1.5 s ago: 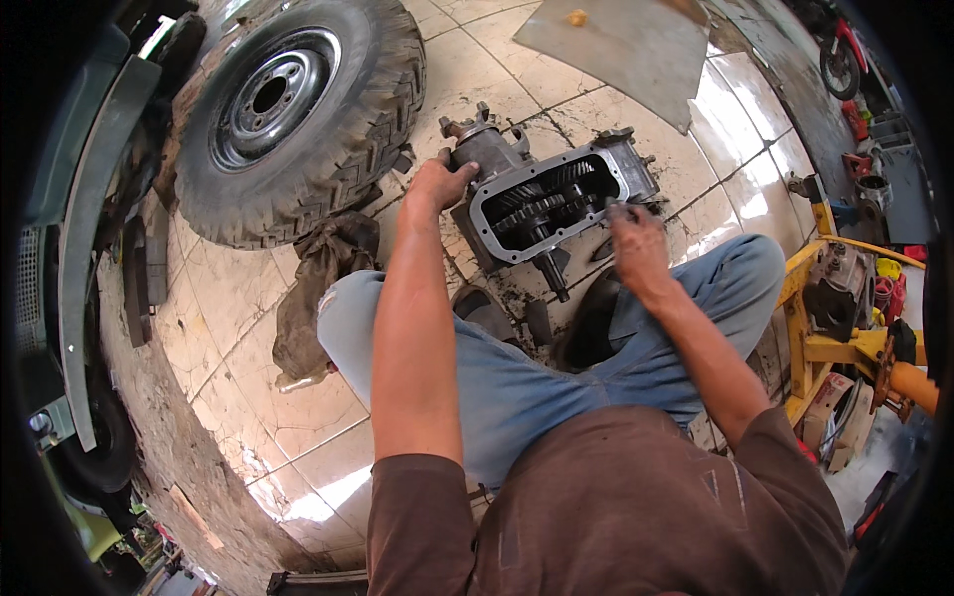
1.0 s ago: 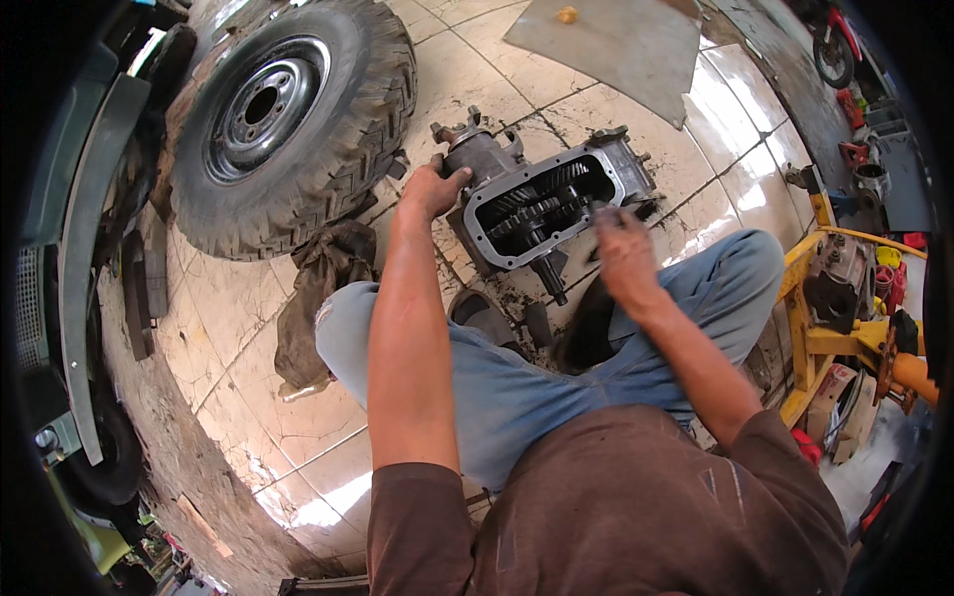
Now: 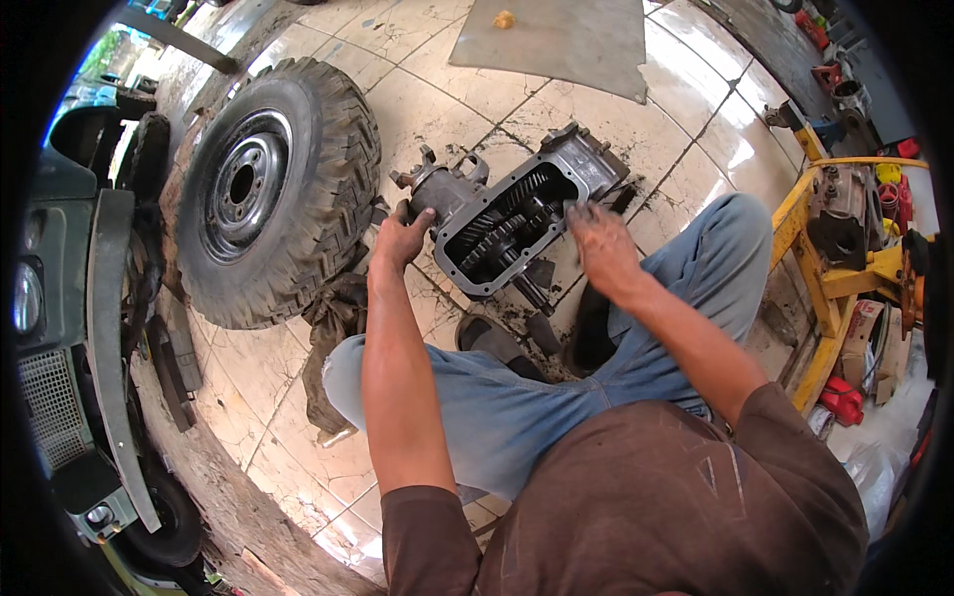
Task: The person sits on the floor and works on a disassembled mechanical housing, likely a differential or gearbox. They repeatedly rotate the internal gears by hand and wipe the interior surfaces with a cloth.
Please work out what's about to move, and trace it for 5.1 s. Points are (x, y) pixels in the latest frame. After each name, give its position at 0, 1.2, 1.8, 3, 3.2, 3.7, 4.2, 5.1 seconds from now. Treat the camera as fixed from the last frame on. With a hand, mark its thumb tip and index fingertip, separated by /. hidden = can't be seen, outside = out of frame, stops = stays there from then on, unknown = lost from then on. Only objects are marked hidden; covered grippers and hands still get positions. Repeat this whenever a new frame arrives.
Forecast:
small dark piece of abrasive cloth: (574, 209) (589, 205) (585, 200) (586, 205) (588, 192) (582, 178) (592, 191) (586, 188)
right hand: (588, 236)/(577, 208) (587, 226)/(584, 199) (590, 219)/(587, 196) (599, 222)/(583, 197) (594, 215)/(584, 191) (601, 205)/(581, 182) stops

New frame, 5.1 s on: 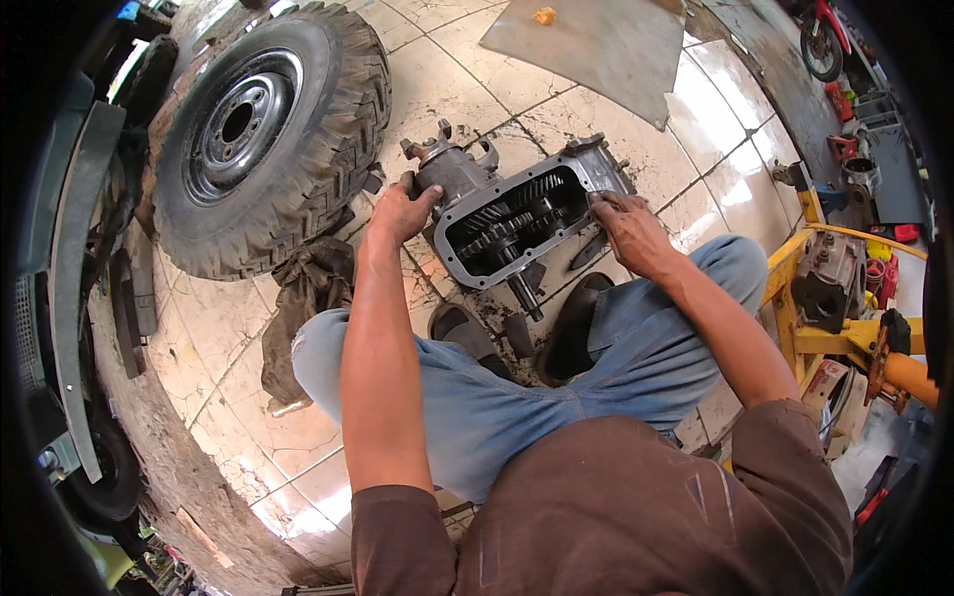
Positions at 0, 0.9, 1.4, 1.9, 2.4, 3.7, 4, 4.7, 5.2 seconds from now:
small dark piece of abrasive cloth: (596, 198) (589, 177) (592, 180) (591, 179) (611, 183) (611, 180) (612, 175) (593, 189) (591, 169)
right hand: (607, 219)/(594, 196) (607, 207)/(588, 179) (602, 204)/(587, 178) (594, 200)/(585, 180) (618, 172)/(606, 162) (611, 181)/(599, 174) (605, 181)/(607, 163) (600, 214)/(588, 191) (602, 200)/(583, 170)

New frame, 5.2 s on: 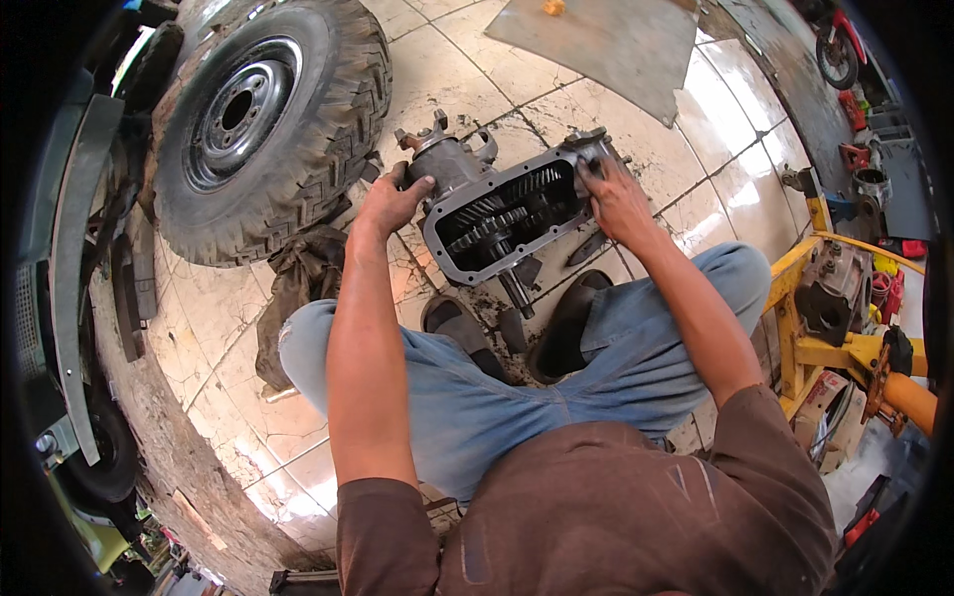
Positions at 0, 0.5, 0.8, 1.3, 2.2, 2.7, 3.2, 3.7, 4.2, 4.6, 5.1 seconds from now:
right hand: (599, 196)/(580, 165) (594, 176)/(588, 160) (612, 160)/(599, 154) (611, 164)/(607, 144) (605, 162)/(604, 143) (600, 166)/(598, 157) (587, 186)/(579, 175) (588, 184)/(575, 171) (590, 172)/(576, 161) (589, 181)/(577, 169) (583, 179)/(576, 157)

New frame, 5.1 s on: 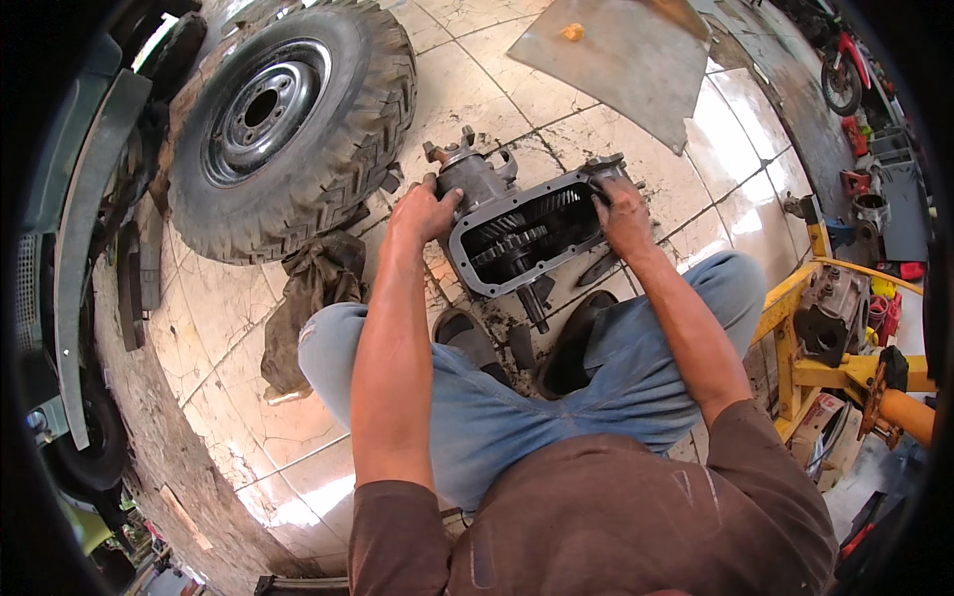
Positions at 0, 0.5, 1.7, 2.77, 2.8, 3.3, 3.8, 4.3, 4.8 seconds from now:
small dark piece of abrasive cloth: (599, 186) (590, 178) (583, 175) (565, 184) (564, 184) (576, 180) stops
right hand: (600, 203)/(595, 182) (596, 197)/(582, 178) (586, 197)/(573, 180) (577, 205)/(558, 186) (581, 203)/(563, 185) (584, 199)/(566, 184) (588, 199)/(569, 186) (588, 195)/(575, 185) (586, 197)/(574, 175)

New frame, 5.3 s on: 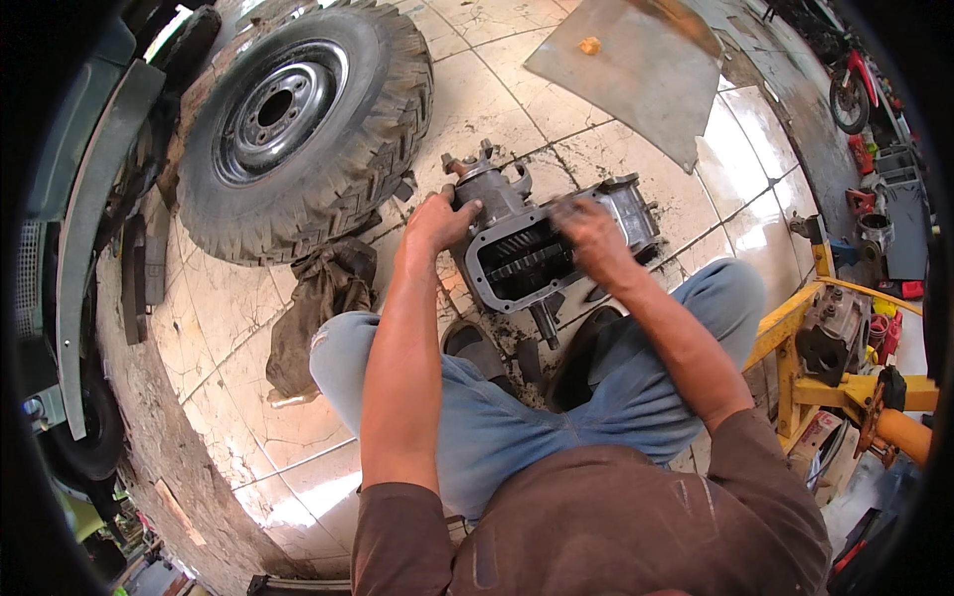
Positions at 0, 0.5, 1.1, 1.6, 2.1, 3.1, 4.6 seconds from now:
small dark piece of abrasive cloth: (559, 210) (551, 208) (591, 198) (532, 207) (529, 214) (609, 222) (615, 204)
right hand: (580, 234)/(556, 209) (575, 233)/(549, 207) (601, 220)/(587, 202) (552, 232)/(529, 215) (556, 238)/(531, 222) (620, 243)/(607, 226) (622, 228)/(609, 205)

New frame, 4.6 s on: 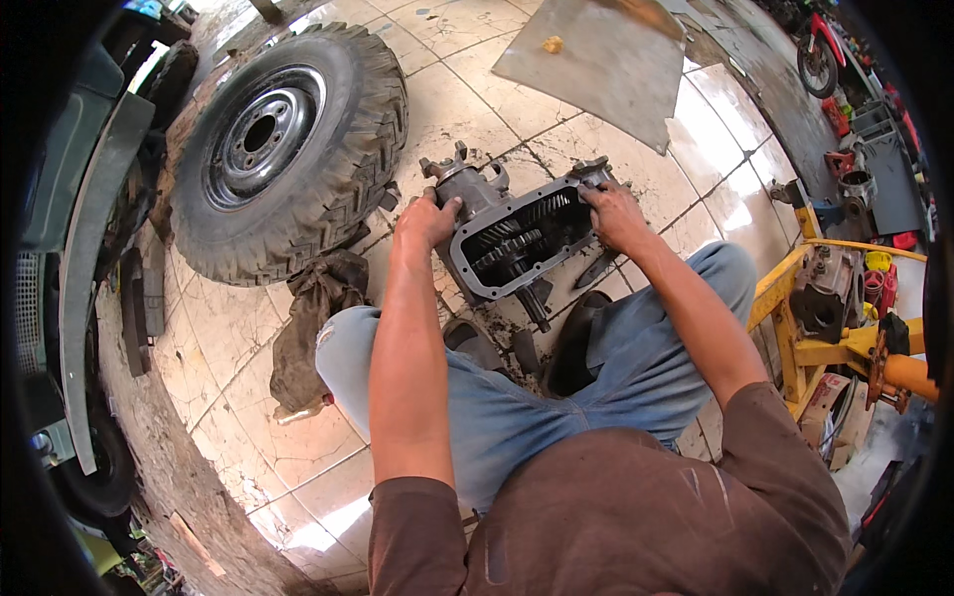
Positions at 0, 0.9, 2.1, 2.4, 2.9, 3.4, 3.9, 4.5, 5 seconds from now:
small dark piece of abrasive cloth: (589, 191) (590, 189) (601, 211) (586, 195) (593, 211) (595, 214) (588, 200) (597, 207) (604, 229)
right hand: (598, 213)/(584, 192) (596, 213)/(586, 189) (612, 232)/(598, 213) (599, 224)/(584, 201) (602, 229)/(589, 208) (602, 233)/(592, 211) (598, 225)/(589, 204) (609, 234)/(599, 213) (610, 243)/(599, 220)

